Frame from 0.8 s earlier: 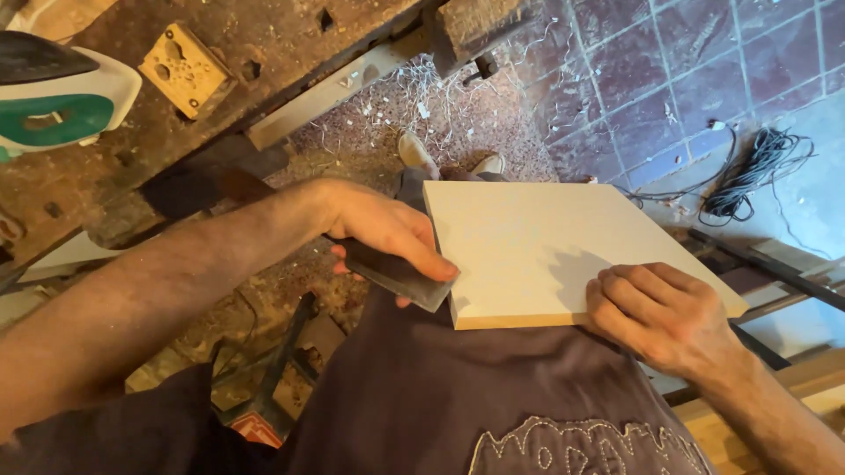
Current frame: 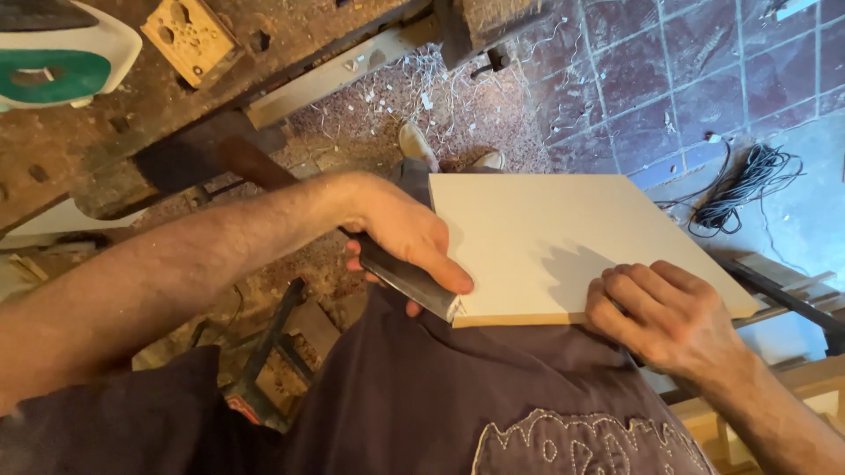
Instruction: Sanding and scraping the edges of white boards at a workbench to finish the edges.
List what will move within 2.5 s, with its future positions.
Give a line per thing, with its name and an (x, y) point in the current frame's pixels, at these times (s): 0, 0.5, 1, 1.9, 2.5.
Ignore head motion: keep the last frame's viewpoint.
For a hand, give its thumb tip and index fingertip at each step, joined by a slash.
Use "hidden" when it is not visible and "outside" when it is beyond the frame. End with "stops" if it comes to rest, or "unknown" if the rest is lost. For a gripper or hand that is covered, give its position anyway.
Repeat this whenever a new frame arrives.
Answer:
white rectangular board: (568, 248) (571, 234) (564, 167) outside outside
wide metal chisel scraper: (383, 264) (376, 231) (312, 174) (370, 142) (393, 51)
left hand: (474, 291)/(407, 315) (455, 181)/(446, 227) (310, 82)/(409, 172) (335, 76)/(377, 122) (406, 13)/(404, 15)
right hand: (599, 284)/(602, 298) (607, 279)/(617, 283) (644, 218)/(683, 216) outside outside

